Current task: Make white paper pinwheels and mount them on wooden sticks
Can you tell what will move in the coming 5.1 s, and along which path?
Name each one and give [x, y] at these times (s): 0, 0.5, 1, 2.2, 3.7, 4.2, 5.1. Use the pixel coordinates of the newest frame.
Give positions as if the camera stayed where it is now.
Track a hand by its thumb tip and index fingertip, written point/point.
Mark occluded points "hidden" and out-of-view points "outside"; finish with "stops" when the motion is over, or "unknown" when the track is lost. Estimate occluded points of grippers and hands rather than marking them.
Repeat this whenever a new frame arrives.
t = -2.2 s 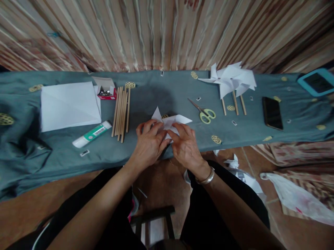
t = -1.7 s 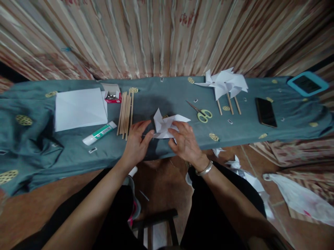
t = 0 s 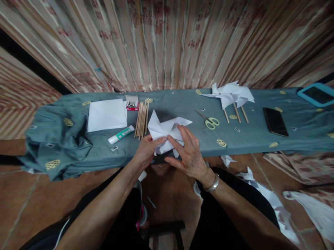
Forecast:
white paper pinwheel: [166, 135] [164, 137] [166, 133] [63, 117] [69, 117] [108, 121] [176, 127]
small metal thumbtack: hidden hidden hidden hidden [131, 101] [153, 122] [178, 133]
left hand: [170, 138]/[167, 134] [167, 138]/[164, 135] [168, 136]/[162, 132] [65, 122]/[60, 116] [72, 121]/[65, 116] [108, 123]/[106, 119] [173, 128]/[171, 126]
right hand: [165, 159]/[167, 137] [163, 160]/[164, 139] [205, 132]/[203, 117] [131, 105]/[130, 106] [132, 100]/[130, 103] [152, 121]/[154, 121] [181, 137]/[177, 137]

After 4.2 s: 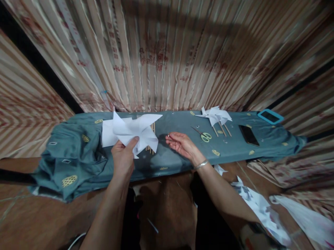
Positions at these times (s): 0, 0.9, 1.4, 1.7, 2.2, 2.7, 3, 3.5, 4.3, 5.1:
white paper pinwheel: [138, 135] [185, 139] [189, 139] [188, 138] [188, 139] [187, 139] [187, 139] [187, 140] [186, 139] [180, 141]
small metal thumbtack: [169, 136] [189, 143] [191, 142] [190, 142] [190, 143] [189, 143] [189, 143] [189, 143] [188, 143] [181, 145]
left hand: [140, 136]/[135, 134] [183, 140]/[181, 139] [187, 142]/[186, 139] [186, 143]/[185, 139] [186, 143]/[186, 141] [186, 143]/[185, 141] [186, 143]/[185, 141] [185, 144]/[186, 141] [185, 144]/[185, 141] [180, 145]/[178, 143]
right hand: [168, 135]/[169, 135] [191, 146]/[189, 146] [192, 144]/[194, 143] [191, 144]/[193, 143] [191, 144]/[193, 143] [190, 145]/[193, 143] [190, 145]/[193, 144] [190, 145]/[192, 144] [189, 145]/[191, 144] [183, 145]/[188, 139]

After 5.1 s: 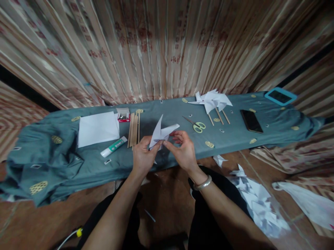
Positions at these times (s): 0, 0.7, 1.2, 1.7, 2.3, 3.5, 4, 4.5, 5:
right hand: [164, 142]/[172, 134] [165, 142]/[165, 137] [163, 143]/[165, 139] [162, 140]/[163, 138] [161, 142]/[163, 140] [162, 142]/[162, 140] [163, 142]/[163, 140] [164, 144]/[165, 143] [165, 144]/[165, 143]

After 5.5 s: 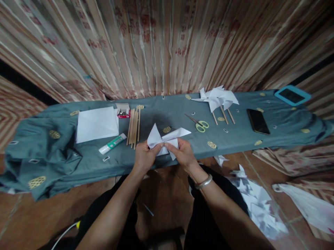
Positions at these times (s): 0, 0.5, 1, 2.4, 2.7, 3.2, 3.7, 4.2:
white paper pinwheel: [164, 141] [164, 141] [164, 142] [176, 142] [177, 143] [180, 148] [180, 152] [187, 155]
small metal thumbtack: hidden hidden hidden [177, 143] [178, 145] [181, 148] hidden hidden
wooden stick: hidden hidden hidden hidden [138, 120] [154, 140] [169, 130] [173, 140]
left hand: [163, 144]/[161, 142] [165, 144]/[162, 142] [165, 144]/[162, 142] [139, 133]/[141, 127] [138, 132]/[140, 127] [148, 147]/[149, 146] [167, 136]/[166, 134] [172, 150]/[171, 146]
right hand: [164, 143]/[164, 141] [165, 142]/[166, 144] [165, 143]/[165, 142] [179, 143]/[178, 142] [180, 145]/[178, 144] [183, 148]/[180, 146] [188, 151]/[182, 151] [195, 153]/[192, 150]

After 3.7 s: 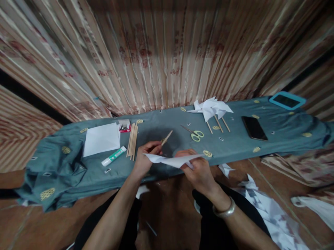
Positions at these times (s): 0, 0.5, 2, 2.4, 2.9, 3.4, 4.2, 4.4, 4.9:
white paper pinwheel: [171, 161] [174, 163] [176, 170] [174, 171] stops
wooden stick: [164, 142] [165, 151] [173, 160] [172, 161] [171, 161] [168, 163] [167, 164] stops
left hand: [161, 147]/[162, 145] [163, 159]/[163, 156] [165, 169]/[160, 177] [165, 169]/[161, 178] [164, 170]/[162, 176] [165, 170]/[164, 170] stops
right hand: [178, 160]/[174, 160] [183, 161]/[178, 159] [195, 170]/[182, 163] [196, 173]/[182, 164] [189, 170]/[181, 164] [185, 171]/[180, 166] [182, 171]/[179, 166] [182, 172]/[178, 166] [184, 170]/[181, 165]

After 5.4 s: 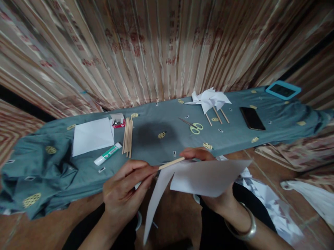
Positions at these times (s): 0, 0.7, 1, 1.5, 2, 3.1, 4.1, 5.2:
white paper pinwheel: [178, 174] [169, 182] [167, 182] [163, 179] [164, 179] [151, 141] [140, 123] [158, 119]
small metal thumbtack: hidden hidden hidden hidden hidden [152, 139] [140, 122] [158, 118]
wooden stick: [161, 167] [152, 174] [150, 175] [149, 172] [149, 173] [136, 171] [146, 157] [157, 153]
left hand: [153, 173]/[160, 170] [144, 185]/[153, 176] [142, 188]/[150, 178] [142, 176]/[148, 175] [142, 176]/[149, 176] [145, 156]/[142, 153] [147, 143]/[142, 142] [160, 150]/[157, 147]
right hand: [188, 173]/[185, 155] [177, 183]/[173, 166] [174, 186]/[171, 165] [170, 181]/[167, 164] [171, 175]/[168, 166] [170, 152]/[183, 124] [146, 166]/[146, 167] [180, 130]/[182, 125]

